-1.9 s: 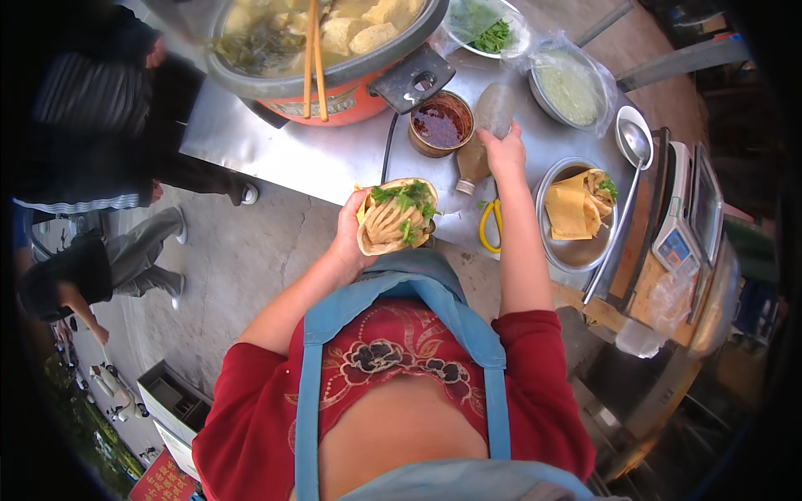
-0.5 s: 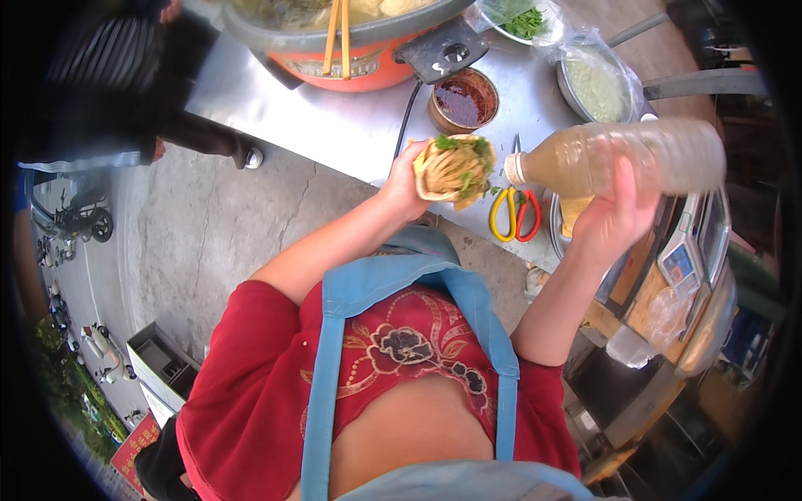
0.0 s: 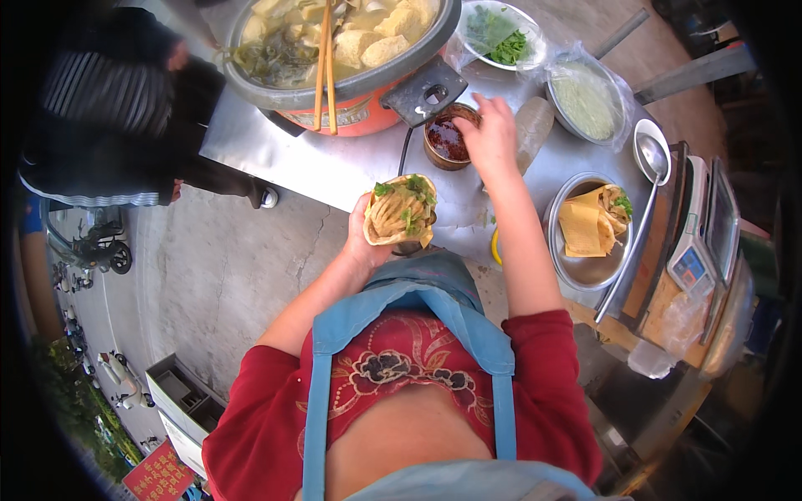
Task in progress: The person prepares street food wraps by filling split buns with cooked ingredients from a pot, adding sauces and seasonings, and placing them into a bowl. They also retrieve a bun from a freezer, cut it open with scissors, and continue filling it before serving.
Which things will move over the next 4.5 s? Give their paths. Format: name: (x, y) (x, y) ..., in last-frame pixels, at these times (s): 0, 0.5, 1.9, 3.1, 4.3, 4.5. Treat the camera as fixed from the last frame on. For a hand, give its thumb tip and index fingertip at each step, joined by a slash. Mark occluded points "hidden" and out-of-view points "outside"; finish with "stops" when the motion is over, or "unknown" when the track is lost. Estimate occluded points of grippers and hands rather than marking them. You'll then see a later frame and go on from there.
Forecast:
filled bun in yellow paper: (400, 212) (405, 188) (418, 174) (434, 169) (410, 166) (405, 168)
small metal sauce spoon: hidden (479, 129) (495, 131) (419, 199) (472, 138) (482, 140)
left hand: (373, 191)/(403, 183) (380, 169)/(410, 161) (386, 160)/(417, 152) (402, 154)/(430, 150) (378, 153)/(409, 142) (372, 153)/(402, 145)
right hand: (460, 121)/(476, 97) (482, 120)/(487, 120) (540, 130)/(534, 130) (433, 223)/(425, 218) (485, 132)/(479, 133) (505, 134)/(499, 135)

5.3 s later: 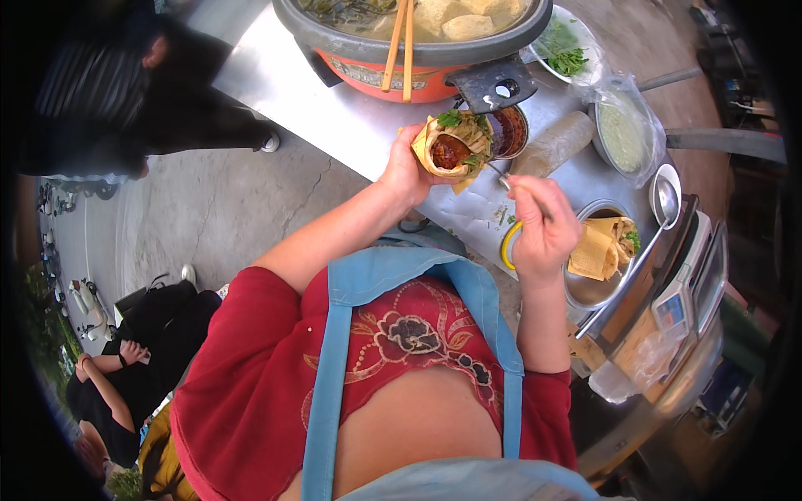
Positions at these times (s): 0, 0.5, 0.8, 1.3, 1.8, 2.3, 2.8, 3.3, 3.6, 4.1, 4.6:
filled bun in yellow paper: (454, 147) (456, 147) (459, 155) (452, 164) (440, 167) (445, 164) (463, 167) (448, 165) (464, 186) (589, 265) (629, 295)
small metal sauce spoon: (484, 164) (483, 166) (498, 168) (490, 182) (525, 141) (544, 146) (527, 170) (545, 148) (561, 152) stops
split bun in yellow paper: (593, 250) (593, 250) (593, 250) (593, 250) (593, 250) (593, 250) (593, 250) (593, 250) (593, 250) (593, 250) (567, 189)
left hand: (422, 127)/(456, 124) (423, 125)/(456, 124) (427, 127)/(457, 127) (433, 128)/(470, 134) (413, 124)/(452, 136) (416, 127)/(453, 136) (438, 127)/(473, 142) (426, 125)/(468, 138) (426, 138)/(466, 149) (525, 180)/(549, 208) (552, 194)/(572, 174)
right hand: (521, 186)/(518, 178) (509, 204)/(511, 197) (511, 202)/(516, 194) (497, 222)/(504, 216) (536, 145)/(532, 141) (569, 149)/(563, 147) (554, 204)/(554, 199) (569, 169)/(565, 160) (529, 180)/(554, 155) (496, 258)/(593, 238) (559, 265)/(626, 276)

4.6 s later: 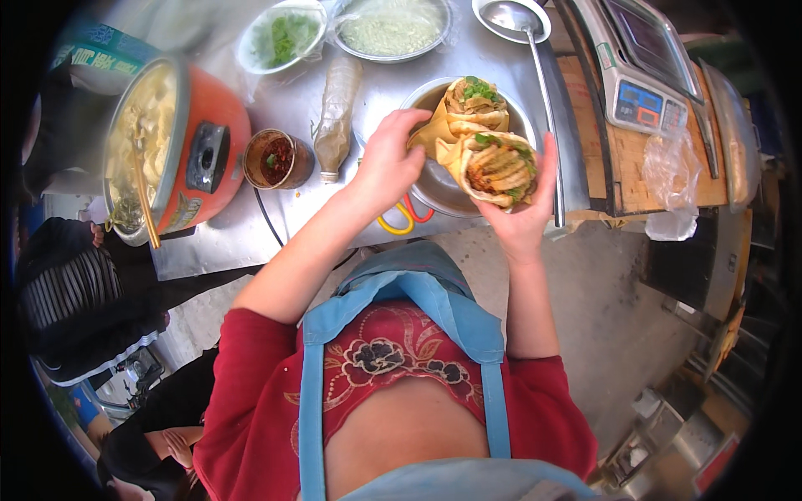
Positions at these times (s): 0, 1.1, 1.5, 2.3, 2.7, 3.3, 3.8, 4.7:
filled bun in yellow paper: (497, 169) (435, 154) (436, 157) (424, 167) stops
split bun in yellow paper: (432, 133) (367, 190) (391, 192) (365, 179) (389, 172) (353, 185) (339, 186) (294, 212)
left hand: (423, 150)/(423, 119) (345, 190)/(363, 156) (369, 190)/(390, 163) (347, 188)/(345, 165) (339, 185)/(346, 155) (311, 180)/(354, 155) (304, 188)/(334, 160) (266, 210)/(298, 182)
right hand: (476, 194)/(550, 137) (417, 185)/(468, 118) (432, 181)/(483, 130) (468, 183)/(512, 132) (410, 192)/(417, 168) (381, 188)/(376, 164) (374, 175)/(362, 166) (310, 222)/(292, 212)

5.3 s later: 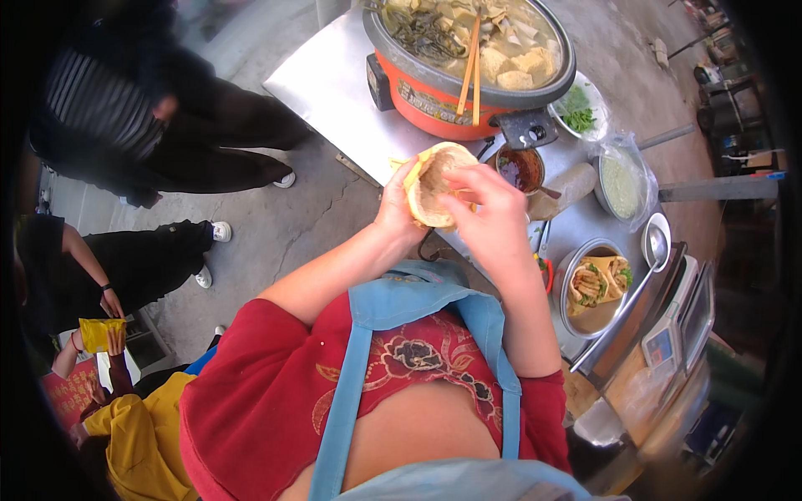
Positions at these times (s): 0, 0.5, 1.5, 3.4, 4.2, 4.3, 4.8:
split bun in yellow paper: (439, 183) (407, 143) (423, 129) (441, 121) (420, 131) (415, 136) (419, 130)
pair of wooden chopsticks: (472, 70) (526, 63) (611, 35) hidden (566, 108) (550, 100) (553, 66)
bunch of seaweed strips: hidden hidden (481, 10) hidden (423, 128) (419, 134) (422, 123)
left hand: (412, 153)/(444, 152) (368, 123)/(397, 111) (385, 119)/(413, 104) (402, 110)/(431, 100) (385, 119)/(417, 107) stops
right hand: (449, 198)/(453, 175) (511, 74)/(521, 62) (659, 45)/(638, 37) unknown

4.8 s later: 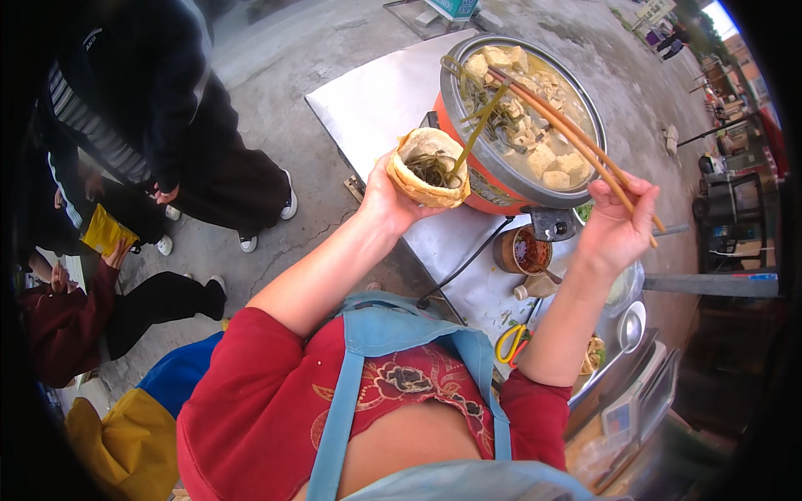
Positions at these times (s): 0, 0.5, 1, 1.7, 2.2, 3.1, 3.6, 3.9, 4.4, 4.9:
small metal sauce spoon: (549, 273) hidden hidden hidden (510, 241) (514, 264) (500, 279) (515, 251) (511, 253) (508, 282)
split bun in yellow paper: (430, 168) (425, 180) (430, 190) (414, 246) (435, 257) (451, 254) (453, 251) (444, 250) (442, 249) (457, 252)
pair of wooden chopsticks: (576, 144) (500, 216) (519, 233) (459, 159) stops
bunch of seaweed strips: (441, 163) (423, 183) (428, 193) (414, 250) (435, 260) (450, 256) (450, 252) (444, 253) (440, 251) (454, 253)
left hand: (398, 149)/(429, 145) (389, 156)/(422, 151) (399, 163)/(434, 160) (407, 210)/(429, 222) (426, 226)/(450, 235) (438, 227)/(463, 236) (435, 222)/(464, 227) (426, 226)/(454, 229) (426, 223)/(451, 227) (440, 223)/(467, 227)
right hand: (656, 195)/(633, 187) (537, 205)/(519, 208) (544, 224)/(532, 228) (545, 241)/(568, 210) (517, 243)/(514, 238) (542, 291)/(536, 282) (519, 312)/(515, 305) (529, 268)/(527, 261) (540, 272)/(534, 265) (524, 320)/(524, 310)

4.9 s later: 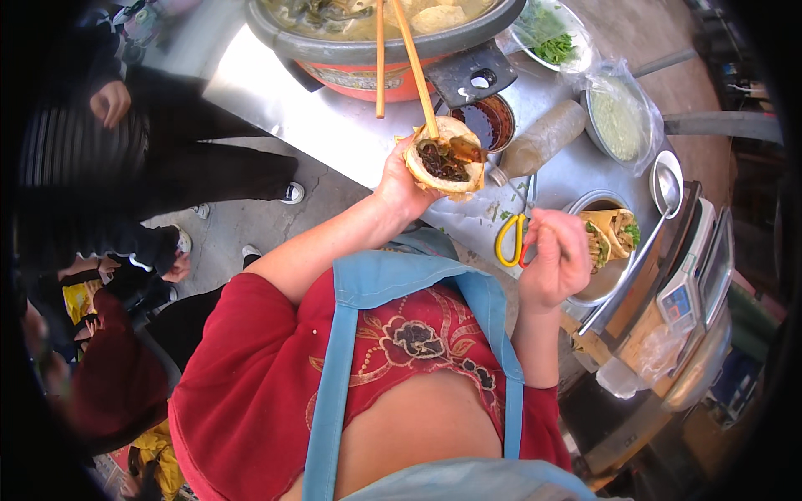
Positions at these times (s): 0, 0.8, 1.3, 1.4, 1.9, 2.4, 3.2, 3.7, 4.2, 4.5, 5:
small metal sauce spoon: (504, 178) (520, 151) stops
split bun in yellow paper: (445, 158) (410, 176) (340, 162) (340, 155) (365, 125) (375, 124) (388, 103) (389, 110) (381, 117) stops
pair of wooden chopsticks: (399, 63) (399, 63) (418, 42) (438, 44) outside outside hidden outside (497, 96) (595, 13) (613, 20)
bunch of seaweed strips: (441, 160) (410, 177) (341, 165) (340, 158) (364, 130) (374, 127) (390, 107) hidden hidden hidden hidden
bunch of tofu skin strips: hidden hidden hidden hidden hidden outside outside (349, 101) (371, 120) (387, 120) (388, 122)
tofu chunk: hidden hidden hidden hidden (442, 9) (442, 9) (442, 9) (442, 9) (442, 9) (442, 9) outside
left hand: (412, 134)/(447, 127) (382, 146)/(412, 147) (304, 146)/(338, 130) (302, 139)/(334, 121) (311, 112)/(351, 89) (319, 110)/(358, 86) (345, 91)/(376, 79) (340, 97)/(377, 79) (337, 104)/(373, 86) (328, 102)/(364, 83) (333, 107)/(367, 87)
right hand: (539, 220)/(536, 207) (581, 137)/(581, 128) (417, 69)/(403, 9) (415, 39)/(411, 5) outside outside unknown

